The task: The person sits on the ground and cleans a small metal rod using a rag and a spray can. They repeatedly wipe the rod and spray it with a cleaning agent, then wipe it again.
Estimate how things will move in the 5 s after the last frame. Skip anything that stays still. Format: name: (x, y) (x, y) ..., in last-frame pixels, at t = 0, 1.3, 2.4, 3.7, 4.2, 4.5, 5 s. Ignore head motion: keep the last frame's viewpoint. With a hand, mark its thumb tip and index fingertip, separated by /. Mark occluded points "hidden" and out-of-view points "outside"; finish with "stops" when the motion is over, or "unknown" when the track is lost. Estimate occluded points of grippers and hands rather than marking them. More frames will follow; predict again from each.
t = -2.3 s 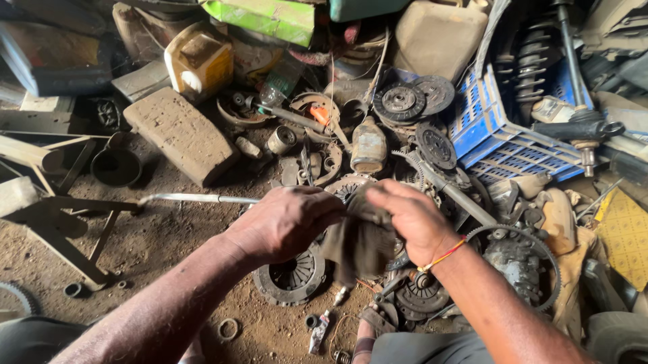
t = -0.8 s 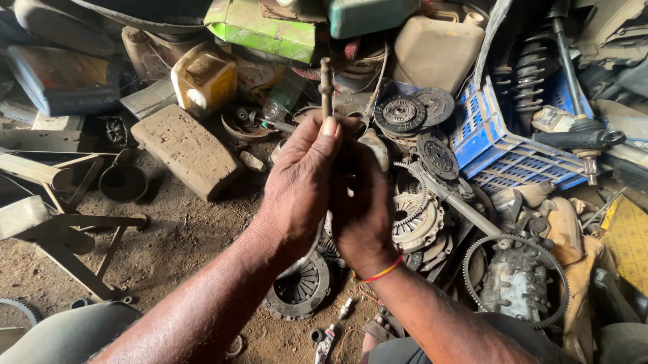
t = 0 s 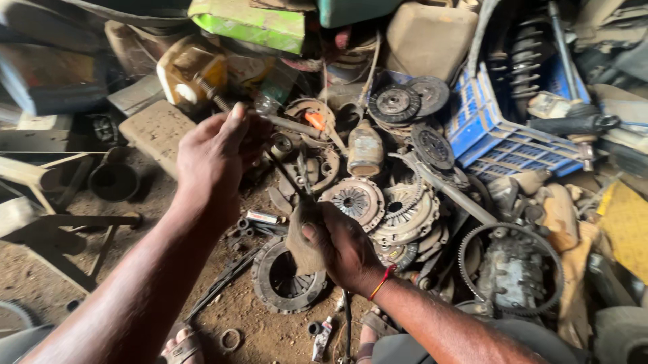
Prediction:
long thin metal rod with end fittings: (278, 167) (284, 192) (265, 180) (202, 156) (254, 180) (217, 145) (165, 131)
dirty brown rag: (307, 238) (343, 190) (307, 234) (305, 258) (302, 228) (290, 271) (279, 251)
left hand: (237, 109)/(253, 117) (250, 153)/(264, 156) (222, 139)/(236, 147) (138, 104)/(151, 102) (233, 160)/(252, 163) (199, 121)/(220, 119) (151, 124)/(180, 116)
right hand: (311, 226)/(309, 215) (373, 168)/(357, 181) (320, 224)/(319, 217) (311, 243)/(321, 243) (318, 230)/(318, 233) (316, 241)/(322, 250) (314, 241)/(306, 239)

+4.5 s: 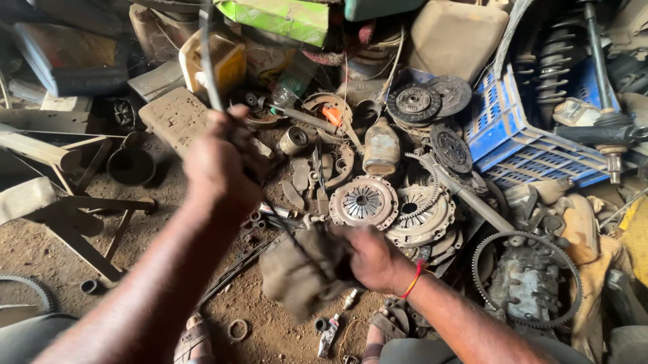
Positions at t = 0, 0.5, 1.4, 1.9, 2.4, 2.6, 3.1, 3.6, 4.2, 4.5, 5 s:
long thin metal rod with end fittings: (233, 136) (181, 120) (234, 128) (198, 111) (205, 117) (215, 132) (229, 126) (190, 118) (202, 122) (205, 128) (221, 142)
dirty brown rag: (302, 268) (293, 247) (333, 292) (352, 234) (326, 241) (307, 248) (372, 254) (371, 210) (388, 210) (383, 207) (373, 209)
left hand: (216, 111)/(238, 110) (167, 112)/(196, 105) (215, 109)/(249, 111) (181, 96)/(214, 92) (187, 106)/(220, 100) (205, 119)/(229, 116) (252, 129)/(257, 130) (247, 132)/(255, 140) (245, 129)/(253, 137) (237, 132)/(245, 136) (246, 139)/(250, 149)
right hand: (330, 238)/(334, 247) (329, 239)/(320, 237) (322, 250)/(318, 270) (376, 185)/(340, 206) (319, 258)/(316, 247) (327, 235)/(336, 248) (390, 196)/(370, 208) (365, 206)/(368, 214) (411, 183)/(393, 187) (419, 177)/(398, 178) (401, 197)/(379, 196)

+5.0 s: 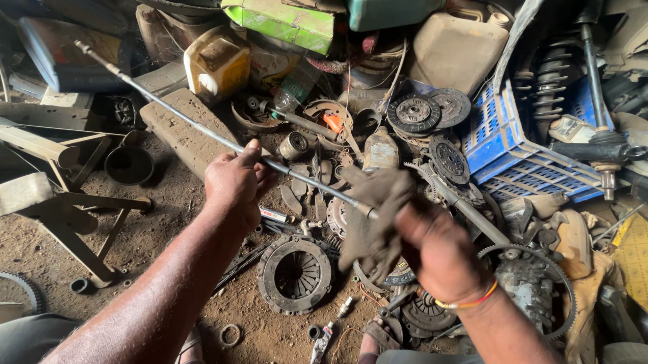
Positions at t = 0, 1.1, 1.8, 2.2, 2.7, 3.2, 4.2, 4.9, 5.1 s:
long thin metal rod with end fittings: (228, 145) (349, 246) (356, 247) (359, 249) (372, 216) (385, 193) (228, 237) (366, 212) (370, 219)
dirty brown rag: (378, 217) (444, 206) (400, 232) (401, 244) (410, 237) (437, 180) (365, 235) (424, 195) (413, 201)
left hand: (252, 143)/(256, 153) (381, 252)/(363, 256) (374, 256)/(374, 248) (390, 254)/(379, 253) (375, 228)/(373, 232) (376, 203)/(374, 206) (353, 221)/(356, 221) (365, 221)/(365, 215) (363, 227)/(366, 218)
right hand: (406, 207)/(384, 205) (504, 171)/(470, 164) (381, 250)/(368, 231) (379, 252)/(374, 240) (409, 207)/(412, 193) (476, 177)/(473, 149) (387, 209)/(371, 200) (435, 179)/(430, 167) (435, 179)/(426, 161)

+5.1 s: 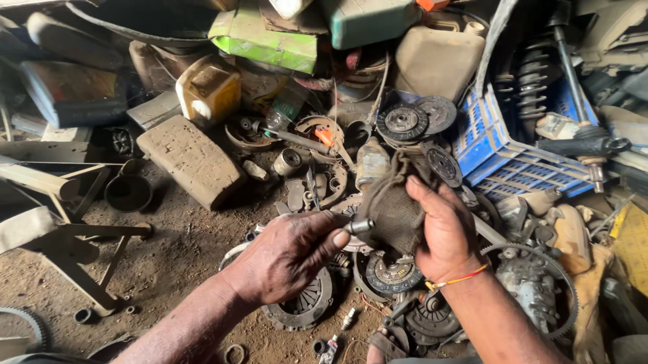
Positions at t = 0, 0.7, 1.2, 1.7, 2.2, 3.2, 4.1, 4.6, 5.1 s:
long thin metal rod with end fittings: (352, 227) (236, 244) (245, 248) (220, 254) (225, 236) (224, 228) (252, 233) (289, 215) (225, 181)
dirty brown rag: (395, 207) (359, 238) (363, 260) (368, 187) (337, 232) (333, 303) (340, 254) (357, 225) (313, 253)
left hand: (345, 235)/(349, 227) (338, 243)/(346, 232) (348, 253)/(346, 261) (327, 232)/(326, 238) (327, 237)/(326, 239) (317, 296)/(326, 279) (333, 256)/(333, 256) (247, 193)/(247, 208) (177, 133)/(201, 119)
right hand: (413, 184)/(403, 168) (387, 246)/(371, 235) (357, 241)/(350, 231) (393, 195)/(373, 186) (347, 235)/(350, 232) (329, 277)/(334, 278) (349, 254)/(351, 245) (362, 231)/(362, 224) (327, 251)/(322, 242)

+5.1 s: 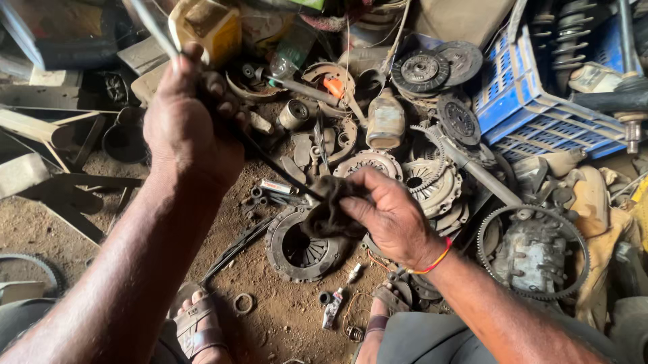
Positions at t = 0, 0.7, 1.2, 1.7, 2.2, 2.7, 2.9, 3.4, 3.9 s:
long thin metal rod with end fittings: (233, 126) (230, 137) (280, 113) (221, 102) (224, 107) (190, 106) (211, 122) (243, 117) (223, 123)
dirty brown rag: (330, 207) (369, 159) (318, 231) (365, 180) (311, 217) (330, 232) (330, 232) (308, 206) (321, 232)
left hand: (176, 67)/(203, 51) (176, 66)/(225, 85) (247, 76)/(292, 109) (151, 17)/(225, 75) (150, 42)/(212, 72) (115, 61)/(167, 70) (148, 70)/(194, 81) (237, 107)/(270, 126) (180, 88)/(223, 100)
right hand: (345, 206)/(340, 197) (394, 152)/(378, 142) (333, 211)/(315, 211) (390, 152)/(363, 160) (322, 215)/(317, 209) (340, 210)/(328, 220) (349, 208)/(338, 209) (321, 213)/(306, 199) (331, 230)/(330, 219)

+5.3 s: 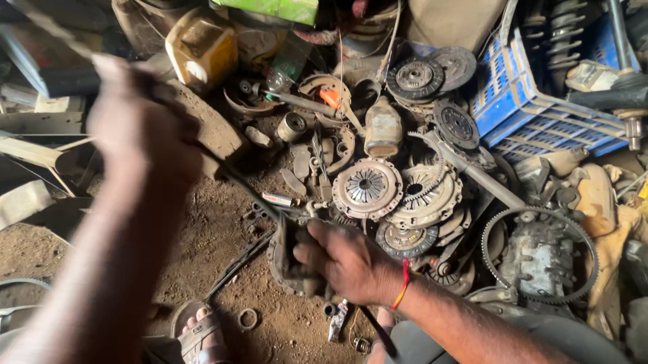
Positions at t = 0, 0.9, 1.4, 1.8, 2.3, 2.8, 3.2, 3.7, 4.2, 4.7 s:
long thin metal rod with end fittings: (215, 160) (359, 217) (380, 227) (346, 206) (352, 202) (344, 229) (343, 213) (349, 222) (325, 201) (346, 200)
dirty brown rag: (299, 253) (364, 171) (455, 143) (364, 184) (363, 181) (424, 163) (359, 196) (431, 152) (347, 190) (379, 175)
left hand: (93, 59)/(149, 77) (299, 155)/(297, 155) (367, 241)/(356, 263) (340, 224)/(328, 227) (353, 211)/(349, 210) (347, 230)/(339, 229) (346, 220)/(342, 215) (342, 228)/(339, 231) (327, 196)/(324, 213) (340, 207)/(333, 226)
right hand: (297, 247)/(298, 257) (384, 160)/(370, 158) (484, 129)/(468, 120) (387, 179)/(373, 174) (387, 176)/(369, 167) (445, 149)/(437, 143) (380, 194)/(372, 192) (463, 133)/(454, 121) (364, 186)/(351, 183) (383, 166)/(373, 159)

